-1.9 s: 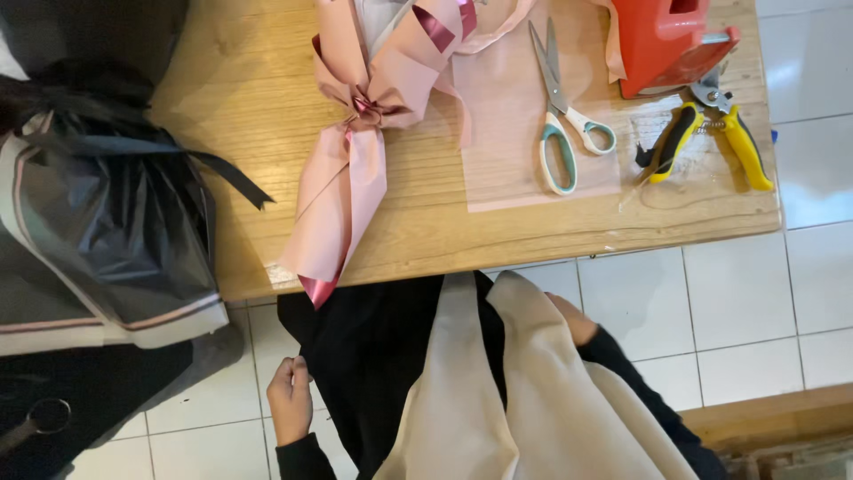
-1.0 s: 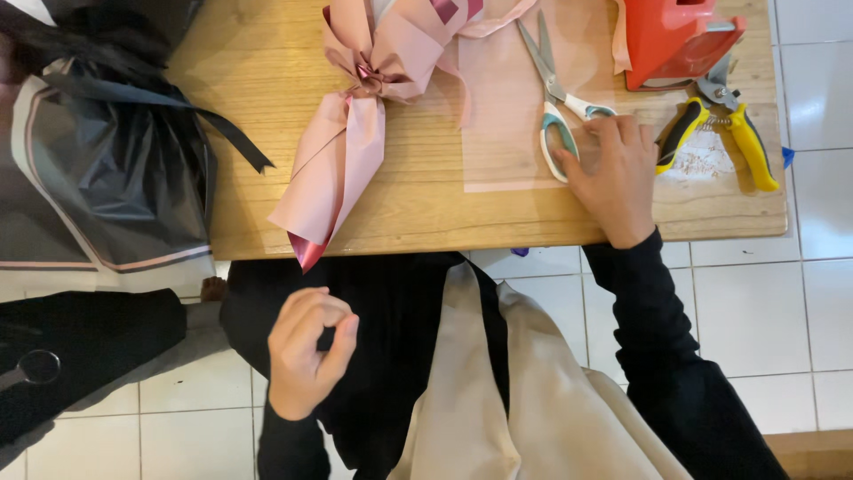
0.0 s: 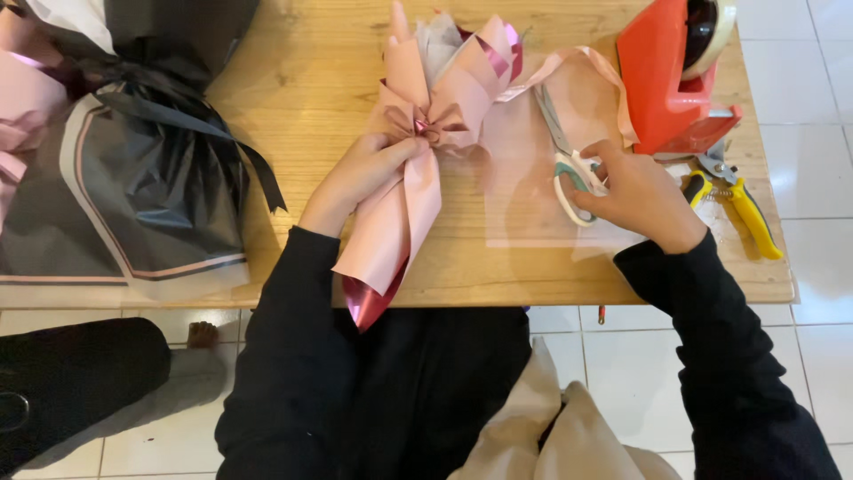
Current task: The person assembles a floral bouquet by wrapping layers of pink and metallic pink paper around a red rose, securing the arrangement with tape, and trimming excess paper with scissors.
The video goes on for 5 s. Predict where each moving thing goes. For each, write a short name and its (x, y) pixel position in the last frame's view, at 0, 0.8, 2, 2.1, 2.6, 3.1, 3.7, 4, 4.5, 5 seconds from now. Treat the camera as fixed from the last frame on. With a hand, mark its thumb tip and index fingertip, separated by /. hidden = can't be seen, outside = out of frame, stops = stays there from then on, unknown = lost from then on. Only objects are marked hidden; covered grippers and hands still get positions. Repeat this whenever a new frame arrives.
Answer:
red rose bouquet in pink paper: (420, 129) (509, 83) (513, 95) (513, 97) (517, 113) (503, 92) (493, 91) (496, 87) (492, 85) (497, 91)
metallic pink wrapping sheet: (391, 220) (501, 191) (519, 194) (519, 199) (511, 213) (522, 173) (520, 178) (522, 173) (520, 173) (524, 180)
strip of clear tape: hidden hidden hidden hidden (509, 127) (421, 202) (576, 43) hidden hidden hidden
left hand: (423, 144)/(417, 149) (495, 90)/(505, 94) (504, 117)/(501, 106) (503, 119)/(499, 105) (516, 140)/(504, 105) (507, 116)/(491, 91) (493, 108)/(483, 96) (495, 106)/(485, 97) (490, 104)/(482, 94) (494, 114)/(489, 101)
right hand: (575, 194)/(588, 155) (525, 98)/(532, 98) (531, 110)/(536, 106) (523, 115)/(530, 109) (506, 144)/(509, 134) (454, 216)/(454, 230) (607, 61)/(603, 57) (594, 93)/(589, 85) (585, 106)/(588, 103) (573, 110)/(574, 103)

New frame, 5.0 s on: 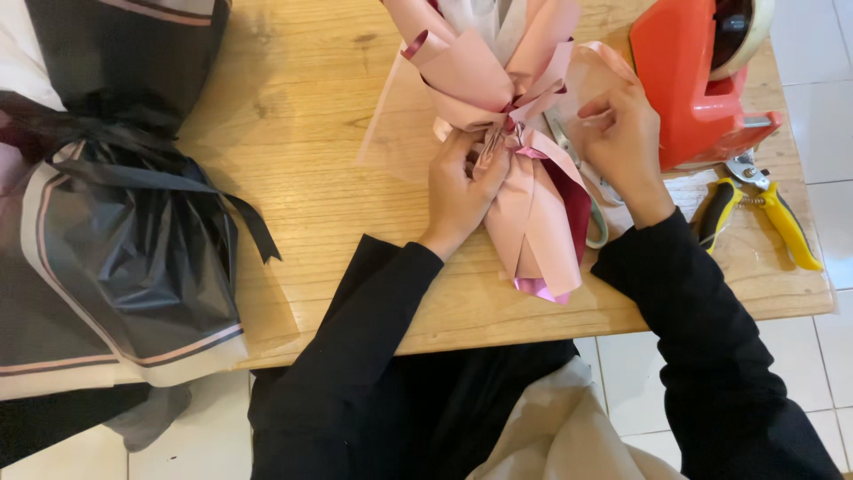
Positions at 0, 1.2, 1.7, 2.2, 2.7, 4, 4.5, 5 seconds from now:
red rose bouquet in pink paper: (508, 123) (489, 118) (460, 104) (517, 117) (516, 115) (532, 105) (515, 142) (428, 126)
metallic pink wrapping sheet: (541, 213) (571, 115) (568, 101) (605, 92) (593, 118) (569, 111) (325, 260) (325, 260)
left hand: (505, 147)/(497, 130) (475, 141)/(492, 152) (452, 127)/(469, 122) (501, 158)/(501, 136) (510, 116)/(459, 88) (442, 118)/(459, 108) (544, 147)/(524, 154) (445, 123)/(435, 153)
right hand: (587, 123)/(588, 115) (609, 88)/(611, 98) (657, 78)/(655, 90) (556, 149)/(556, 121) (514, 189)/(515, 120) (534, 174)/(520, 134) (529, 217)/(504, 180) (600, 122)/(607, 127)

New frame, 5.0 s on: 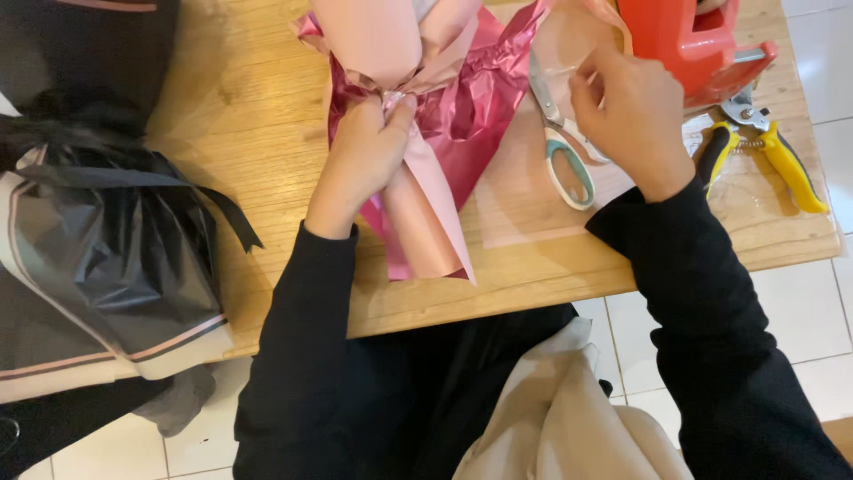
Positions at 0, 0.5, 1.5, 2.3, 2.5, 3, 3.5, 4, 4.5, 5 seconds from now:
red rose bouquet in pink paper: (396, 100) (411, 81) (420, 96) (433, 69) (429, 55) (435, 54) (433, 25) (433, 26) (439, 96) (473, 109)
white and teal scissors: (556, 125) (555, 130) (559, 118) (572, 113) (576, 100) (587, 90) (557, 107) (551, 103) (528, 101) (544, 117)
pink satin ribbon: (610, 16) (610, 16) (610, 16) hidden hidden hidden (512, 115) (514, 117) (493, 121) (486, 78)
left hand: (412, 96)/(408, 129) (428, 84)/(427, 96) (418, 78)/(438, 76) (427, 113)/(446, 96) (442, 102)/(457, 76) (454, 113)/(471, 93) (450, 108)/(458, 65) (443, 101)/(450, 56) (416, 111)/(438, 98) (485, 126)/(512, 106)
right hand: (581, 79)/(589, 83) (568, 155)/(558, 123) (562, 143)/(588, 117) (562, 119)/(604, 94) (555, 96)/(589, 79) (587, 77)/(612, 26) (555, 118)/(572, 78) (551, 113)/(568, 71) (535, 125)/(551, 81) (544, 114)/(562, 77)

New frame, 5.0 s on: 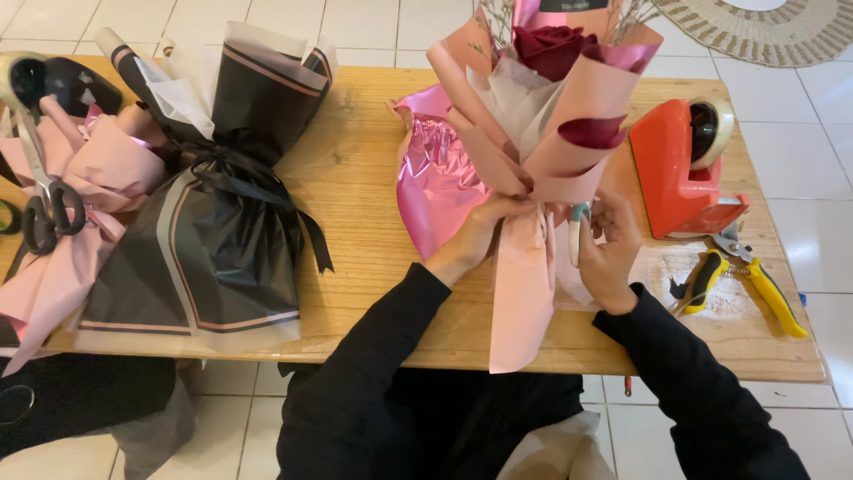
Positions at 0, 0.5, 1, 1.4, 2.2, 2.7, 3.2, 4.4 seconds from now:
red rose bouquet in pink paper: (533, 193) (454, 131) (429, 117) (461, 139) (484, 160) (493, 193) (467, 191) (497, 138)
white and teal scissors: (578, 213) (591, 179) (606, 188) (551, 256) (544, 244) (556, 234) (556, 246) (562, 232)
pink satin ribbon: (544, 176) (544, 146) (486, 237) stops
left hand: (540, 205)/(560, 197) (451, 138)/(478, 133) (442, 127)/(449, 124) (459, 151)/(460, 132) (480, 159)/(475, 182) (474, 149)/(471, 158) (463, 152)/(465, 158) (487, 153)/(506, 133)
right hand: (578, 212)/(595, 188) (587, 197)/(601, 174) (589, 213)/(597, 183) (564, 297)/(534, 259) (546, 275)/(533, 246) (567, 264)/(544, 250) (569, 274)/(540, 260) (578, 261)/(543, 246)

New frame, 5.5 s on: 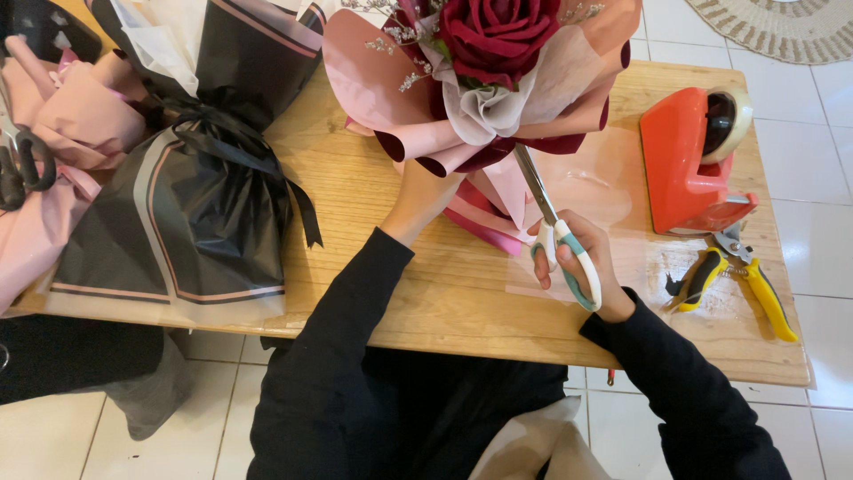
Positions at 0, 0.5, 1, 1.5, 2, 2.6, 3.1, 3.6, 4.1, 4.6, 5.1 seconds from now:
red rose bouquet in pink paper: (488, 113) (483, 116) (479, 117) (458, 105) (468, 126) (490, 118) (497, 131) (492, 130) (500, 133) (492, 126) (496, 118)
white and teal scissors: (552, 220) (550, 222) (549, 222) (560, 235) (549, 245) (554, 246) (553, 246) (557, 245) (557, 247) (544, 239) (545, 227)
left hand: (486, 139)/(496, 126) (485, 145)/(490, 133) (487, 146)/(487, 137) (456, 108)/(479, 100) (487, 138)/(489, 119) (476, 125)/(486, 108) (476, 133)/(495, 126) (470, 128)/(485, 118) (477, 136)/(493, 121) (473, 133)/(491, 129) (502, 139)/(509, 117)
right hand: (561, 251)/(530, 232) (557, 253)/(529, 234) (556, 254)/(529, 235) (567, 275)/(538, 241) (553, 285)/(528, 250) (567, 284)/(534, 253) (568, 287)/(533, 257) (571, 282)/(536, 255) (573, 282)/(533, 257) (540, 259)/(528, 254) (540, 249)/(533, 243)

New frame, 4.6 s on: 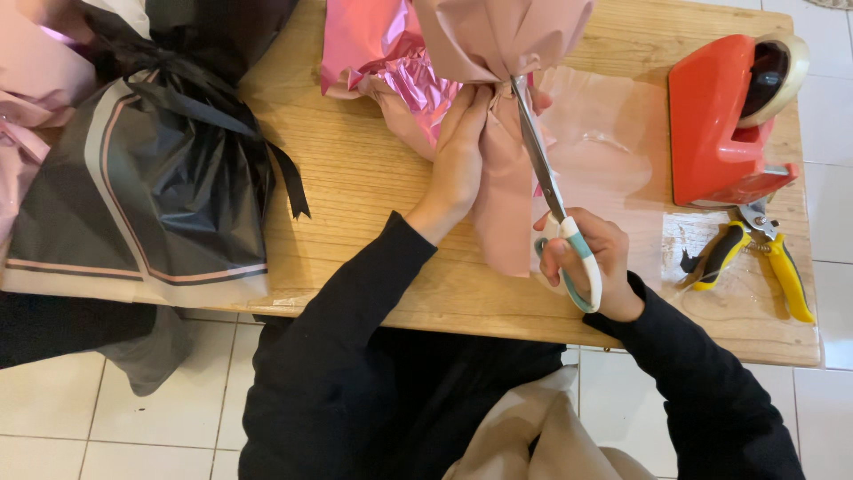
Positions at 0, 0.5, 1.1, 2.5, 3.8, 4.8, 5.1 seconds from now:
red rose bouquet in pink paper: (507, 80) (513, 71) (562, 125) (583, 146) (567, 142) (502, 97) (502, 80)
white and teal scissors: (560, 216) (561, 201) (615, 191) (679, 191) (621, 226) (708, 149) (631, 108)
left hand: (484, 89)/(506, 84) (519, 97)/(528, 69) (580, 144)/(565, 123) (555, 154)/(552, 173) (555, 143)/(552, 138) (499, 102)/(489, 71) (482, 89)/(485, 61)
right hand: (554, 239)/(540, 231) (556, 227)/(546, 219) (557, 215)/(595, 177) (592, 223)/(627, 188) (573, 214)/(598, 194) (651, 146)/(683, 126) (612, 144)/(650, 122)

